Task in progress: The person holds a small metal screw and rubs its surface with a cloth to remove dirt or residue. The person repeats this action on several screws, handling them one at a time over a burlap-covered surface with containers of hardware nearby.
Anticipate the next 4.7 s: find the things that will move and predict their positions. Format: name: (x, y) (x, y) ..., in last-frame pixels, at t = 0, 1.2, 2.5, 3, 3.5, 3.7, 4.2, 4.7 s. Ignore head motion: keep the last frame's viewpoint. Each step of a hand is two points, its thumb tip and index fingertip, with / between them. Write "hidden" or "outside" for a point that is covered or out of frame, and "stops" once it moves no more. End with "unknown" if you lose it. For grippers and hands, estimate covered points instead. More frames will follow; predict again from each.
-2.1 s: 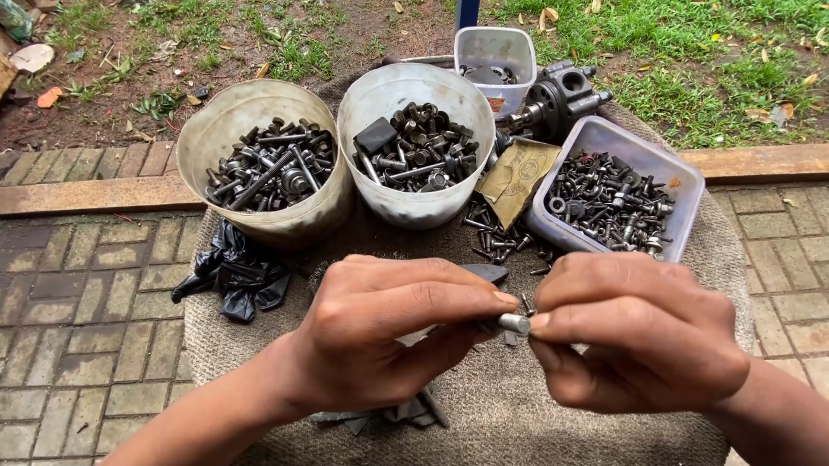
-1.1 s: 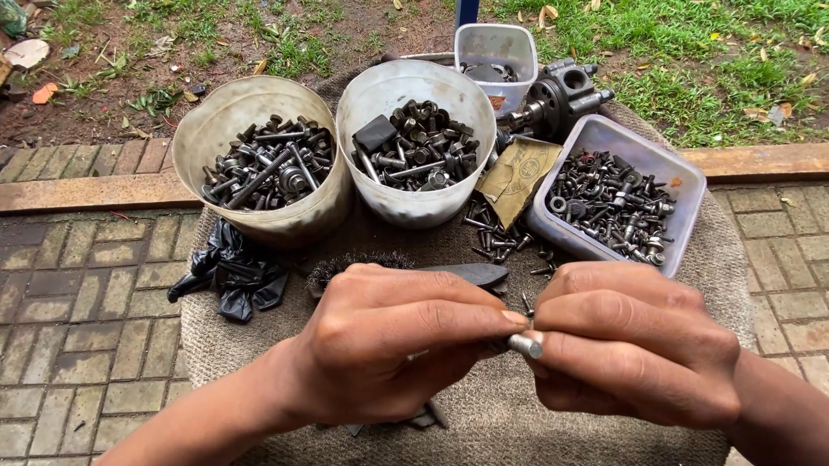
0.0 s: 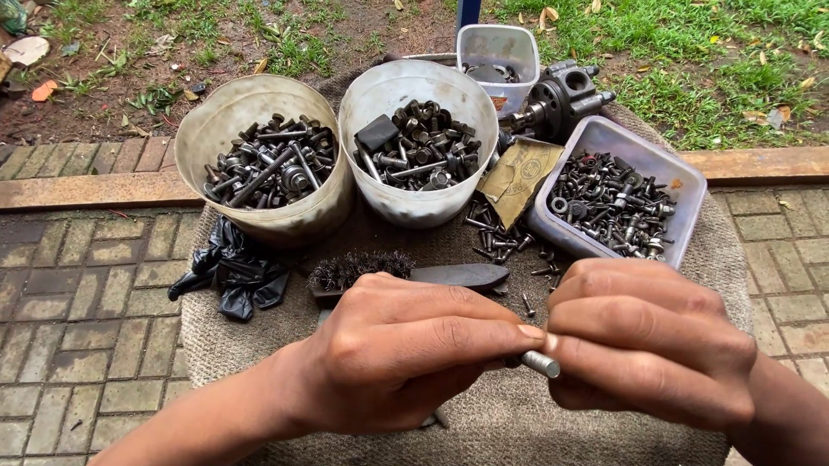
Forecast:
metal bolt with washer: (536, 361) (539, 357) (522, 338) (523, 344) (520, 345) (514, 343) (508, 333) (494, 329)
left hand: (492, 355)/(531, 337) (491, 352)/(534, 335) (489, 343)/(535, 299) (504, 347)/(518, 269) (501, 347)/(494, 302) (500, 339)/(500, 311) (487, 328)/(481, 312) (493, 328)/(450, 330)
right hand: (549, 386)/(542, 342) (549, 374)/(552, 349) (556, 349)/(544, 311) (548, 338)/(546, 310) (528, 359)/(544, 345) (515, 371)/(535, 345) (506, 352)/(522, 330) (526, 282)/(533, 274)

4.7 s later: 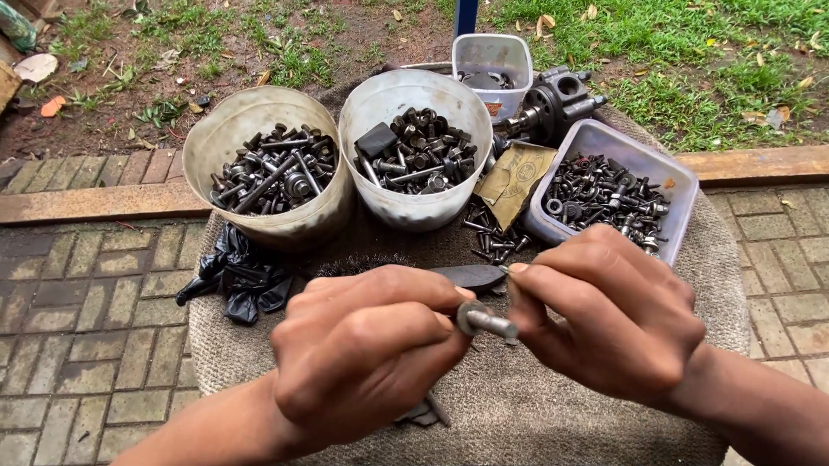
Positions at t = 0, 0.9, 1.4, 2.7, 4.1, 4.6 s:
metal bolt with washer: (483, 321) (483, 293) (479, 298) (482, 289) (504, 331) (503, 327)
left hand: (483, 321)/(441, 322) (477, 294)/(465, 285) (472, 305)/(430, 317) (467, 297)/(458, 287) (493, 333)/(465, 330) (495, 333)/(492, 303)
right hand: (514, 278)/(522, 271) (497, 341)/(495, 304) (503, 299)/(510, 263) (522, 296)/(532, 281) (534, 322)/(531, 314) (517, 332)/(518, 325)

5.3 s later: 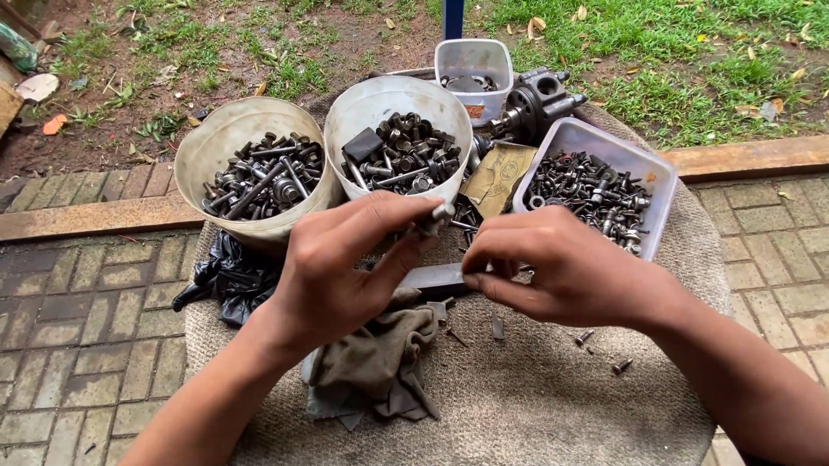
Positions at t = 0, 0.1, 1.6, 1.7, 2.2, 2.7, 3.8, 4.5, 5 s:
metal bolt with washer: (437, 215) (438, 211) (452, 252) (458, 258) (476, 277) (471, 267) (461, 257) (480, 271) (479, 271)
small gray sandpaper scrap: (497, 330) (497, 330) (477, 265) (481, 249) (477, 257) (480, 250) (487, 256) (485, 276) (483, 290)
left hand: (429, 235)/(435, 204) (427, 234)/(436, 201) (449, 265)/(453, 237) (455, 269)/(459, 241) (466, 280)/(473, 262) (455, 271)/(464, 253) (453, 270)/(456, 245) (466, 280)/(474, 257) (465, 279)/(475, 259)
right hand: (463, 285)/(469, 279) (462, 291)/(457, 274) (485, 289)/(485, 269) (491, 267)/(487, 246) (484, 267)/(491, 257) (487, 278)/(478, 240) (490, 273)/(496, 254) (482, 274)/(484, 259) (479, 284)/(486, 275)

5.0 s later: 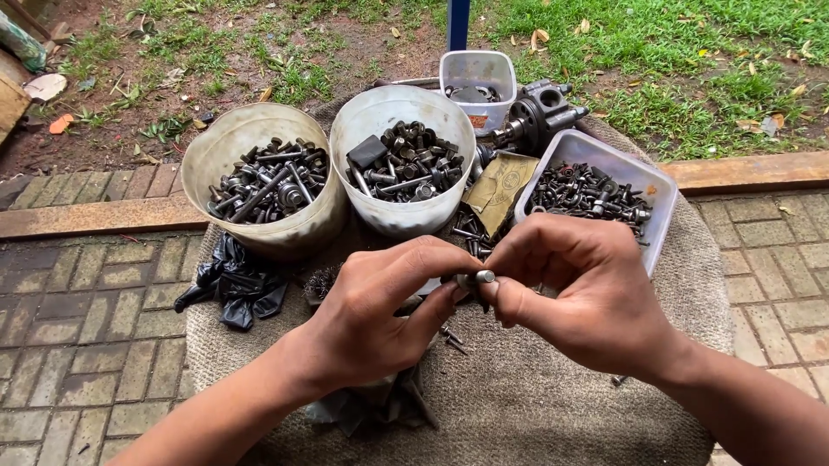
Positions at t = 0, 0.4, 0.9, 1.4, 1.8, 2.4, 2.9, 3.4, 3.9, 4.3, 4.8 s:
metal bolt with washer: (479, 278) (482, 283) (485, 284) (486, 287) (485, 288) (482, 277) (474, 299) (463, 283) (461, 271) (462, 259) (449, 228)
small gray sandpaper scrap: (483, 298) (486, 293) (488, 298) (491, 301) (488, 305) (482, 296) (477, 316) (463, 300) (465, 279) (460, 273) (454, 264)
left hand: (465, 286)/(476, 267) (465, 294)/(480, 271) (462, 294)/(476, 272) (466, 298)/(480, 278) (465, 296)/(479, 275) (467, 288)/(471, 269) (467, 298)/(465, 278) (460, 281)/(451, 266) (447, 268)/(437, 272) (444, 268)/(440, 266) (434, 243)/(446, 226)
right hand: (479, 291)/(486, 282) (484, 277)/(503, 267) (483, 287)/(501, 276) (485, 290)/(505, 279) (482, 294)/(507, 283) (481, 285)/(501, 275) (476, 301)/(489, 290) (463, 291)/(473, 283) (463, 270)/(458, 260) (464, 261)/(451, 232) (454, 229)/(452, 207)

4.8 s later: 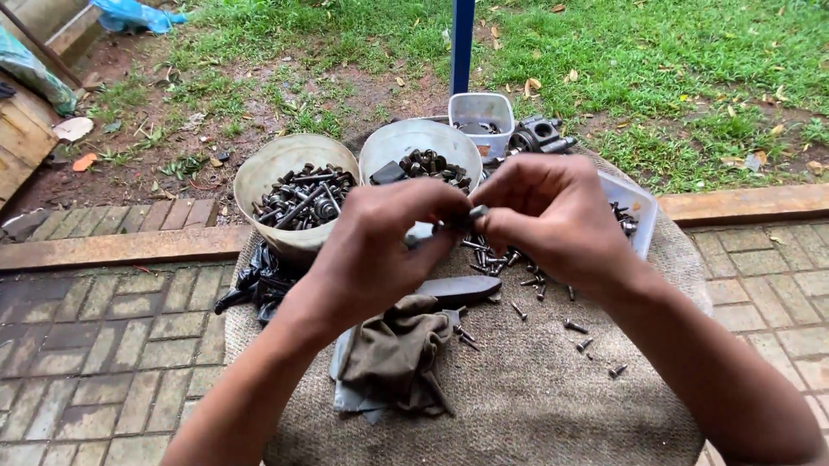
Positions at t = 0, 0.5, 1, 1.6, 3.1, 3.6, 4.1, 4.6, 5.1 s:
metal bolt with washer: (469, 216) (462, 227) (480, 243) (487, 247) (497, 254) (497, 247) (493, 259) (489, 248) (493, 242)
small gray sandpaper scrap: (472, 251) (467, 239) (480, 261) (489, 265) hidden hidden (493, 240) (489, 267) (493, 265)
left hand: (457, 230)/(467, 213) (452, 232)/(459, 212) (468, 248)/(479, 237) (474, 250)/(486, 229) (473, 247)/(494, 235) (475, 242)/(486, 235) (480, 252)/(482, 238) (474, 251)/(480, 231) (471, 240)/(486, 226)
right hand: (471, 222)/(469, 204) (459, 228)/(463, 219) (476, 252)/(483, 228) (485, 252)/(501, 225) (491, 256)/(514, 236) (488, 249)/(511, 227) (489, 251)/(514, 233) (495, 253)/(515, 236) (498, 257)/(522, 235)

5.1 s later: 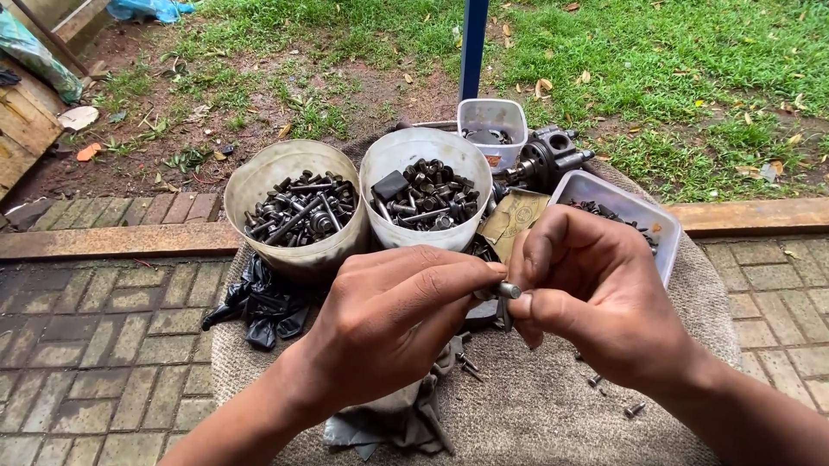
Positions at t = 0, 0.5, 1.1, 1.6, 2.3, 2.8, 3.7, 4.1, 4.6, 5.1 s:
metal bolt with washer: (504, 290) (512, 293) (501, 295) (521, 289) (481, 272) (489, 275) (492, 270) (485, 259) (490, 263) (488, 265)
left hand: (478, 285)/(496, 271) (473, 291)/(511, 277) (484, 293)/(502, 266) (457, 287)/(515, 274) (463, 287)/(465, 251) (462, 282)/(479, 254) (467, 277)/(488, 241) (460, 264)/(486, 234) stops
right hand: (509, 303)/(537, 278) (498, 306)/(534, 295) (508, 299)/(536, 289) (504, 313)/(536, 303) (481, 311)/(486, 316) (506, 276)/(500, 285) (496, 285)/(499, 282) (481, 344)/(496, 344) (478, 348)/(486, 336) (482, 343)/(485, 339)

